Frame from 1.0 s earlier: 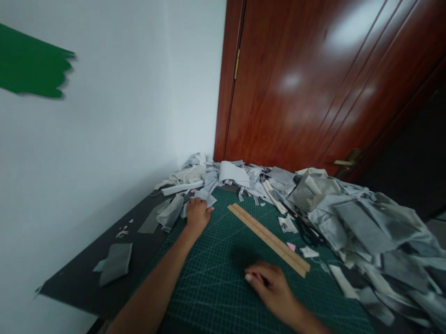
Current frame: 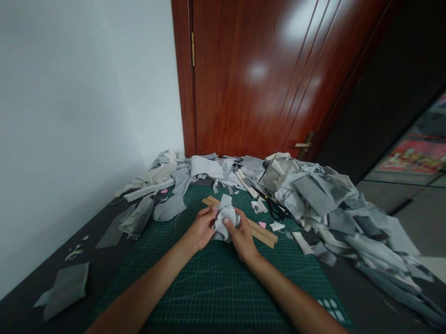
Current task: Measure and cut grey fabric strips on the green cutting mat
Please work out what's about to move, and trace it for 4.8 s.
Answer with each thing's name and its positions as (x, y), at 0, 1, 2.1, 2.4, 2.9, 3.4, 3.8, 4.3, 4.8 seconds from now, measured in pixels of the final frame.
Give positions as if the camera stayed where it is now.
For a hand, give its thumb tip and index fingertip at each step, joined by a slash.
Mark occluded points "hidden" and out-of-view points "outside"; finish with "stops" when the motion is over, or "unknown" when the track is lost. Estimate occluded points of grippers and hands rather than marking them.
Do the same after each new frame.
light grey rectangular fabric piece: (224, 221) (237, 247) (236, 250) (232, 253) (228, 249) (229, 253) (236, 254) (233, 250) (221, 238)
light grey fabric scrap: (224, 217) hidden (181, 197) (169, 199) stops
wooden ruler: (252, 233) (252, 233) (252, 233) (252, 233) (252, 233) (252, 233) (237, 220) (240, 224) (230, 221)
right hand: (227, 219)/(229, 209) (235, 226)/(229, 212) (233, 227)/(226, 230) (238, 242)/(237, 240) (235, 228)/(234, 235) (246, 223)/(248, 224) (250, 228)/(249, 224) (253, 235)/(255, 233) (244, 225)/(243, 225)

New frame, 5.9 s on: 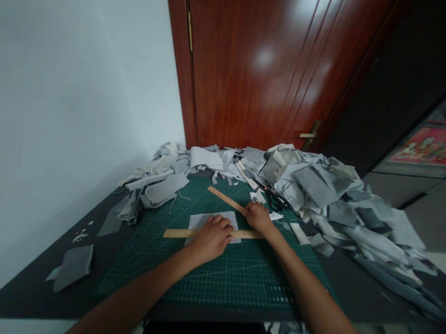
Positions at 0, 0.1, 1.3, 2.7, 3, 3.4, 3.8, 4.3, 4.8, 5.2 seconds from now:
light grey rectangular fabric piece: (213, 223) (213, 223) (213, 223) (213, 223) (206, 241) (243, 232) (224, 247) (225, 244) (223, 244) (221, 246)
wooden ruler: (214, 234) (220, 238) (187, 265) (199, 264) (204, 273) (207, 283) (209, 284) (207, 285) (209, 284) (205, 270)
wooden ruler: (238, 207) (240, 207) (215, 242) (243, 202) (248, 206) stops
left hand: (232, 239)/(234, 235) (231, 241)/(235, 238) (213, 265)/(222, 255) (217, 265)/(222, 265) (223, 280)/(225, 279) (227, 291)/(226, 288) (229, 297)/(223, 290) (228, 295)/(229, 280) (227, 294)/(222, 287) (220, 269)/(221, 272)
right hand: (247, 212)/(246, 212) (246, 211)/(246, 211) (249, 216)/(249, 218) (230, 224)/(231, 211) (225, 228)/(227, 230) (254, 199)/(243, 205) (226, 229)/(224, 223) (225, 234)/(234, 227) (223, 226)/(227, 227) (221, 248)/(220, 232)

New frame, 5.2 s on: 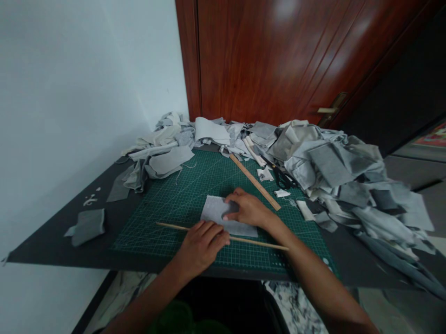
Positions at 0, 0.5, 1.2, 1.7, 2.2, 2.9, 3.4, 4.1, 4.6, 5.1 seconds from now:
wooden ruler: (221, 236) (211, 219) (215, 220) (216, 226) (212, 226) (211, 225) (211, 226) (215, 231) stops
left hand: (225, 236)/(226, 239) (218, 223)/(227, 214) (246, 288)/(232, 237) (242, 274)/(226, 225) (238, 274)/(224, 226) (244, 283)/(229, 228) (244, 280)/(232, 230) (249, 290)/(235, 232) (249, 294)/(236, 233) (249, 295)/(235, 234)
right hand: (225, 219)/(225, 204) (231, 202)/(234, 204) (229, 225)/(224, 219) (232, 235)/(229, 229) (232, 212)/(230, 206) stops

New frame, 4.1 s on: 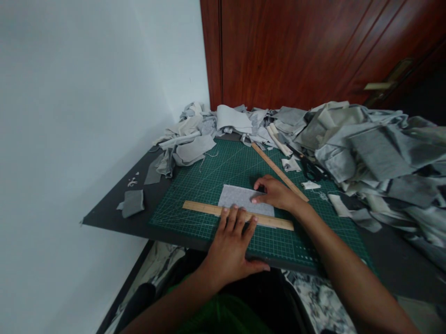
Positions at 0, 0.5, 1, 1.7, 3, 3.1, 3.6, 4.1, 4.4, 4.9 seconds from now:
right hand: (253, 201)/(254, 191) (253, 201)/(254, 192) (253, 200)/(254, 191) (254, 197)/(256, 190) (255, 199)/(256, 191) (255, 199)/(255, 191) (255, 199)/(256, 192) (255, 199)/(256, 191) (251, 198)/(257, 195) (255, 220)/(255, 217)

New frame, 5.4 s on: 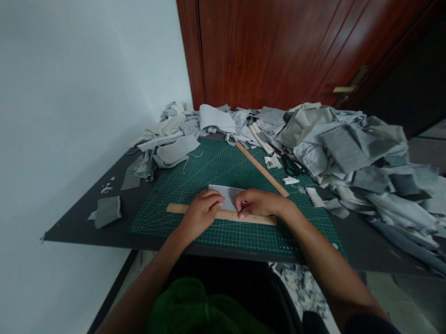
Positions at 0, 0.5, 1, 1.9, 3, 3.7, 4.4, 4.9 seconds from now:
pink tailor's chalk: (244, 204) (243, 194) (242, 183) hidden hidden hidden hidden hidden
left hand: (223, 204)/(227, 210) (222, 212)/(232, 217) (223, 212)/(233, 214) (221, 212)/(233, 216) (227, 213)/(232, 216) (226, 213)/(233, 216) (227, 218)/(232, 220) (226, 218)/(231, 220)
right hand: (241, 219)/(241, 216) (240, 216)/(239, 214) (236, 185)/(234, 186) (237, 201)/(237, 199) (237, 201)/(237, 198) (237, 202)/(236, 199) stops

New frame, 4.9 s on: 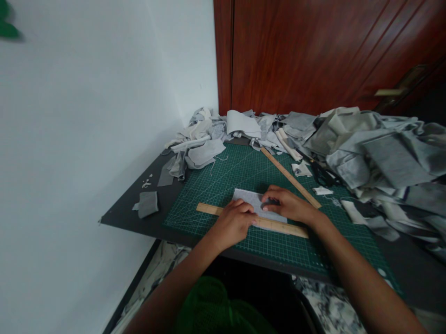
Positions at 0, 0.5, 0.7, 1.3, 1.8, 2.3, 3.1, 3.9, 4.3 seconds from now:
pink tailor's chalk: hidden hidden hidden hidden (269, 193) (279, 201) (317, 209) (318, 214) (287, 221)
left hand: (253, 221)/(258, 224) (253, 220)/(257, 223) (252, 218)/(258, 221) (252, 216)/(259, 220) (243, 215)/(259, 222) (245, 221)/(259, 221) (246, 214)/(256, 219) stops
right hand: (264, 207)/(263, 206) (264, 207)/(262, 206) (264, 206)/(262, 205) (264, 206)/(263, 204) (268, 193)/(263, 191) (279, 200)/(280, 200) (318, 207)/(317, 210) (317, 212)/(316, 215) (290, 220)/(286, 220)

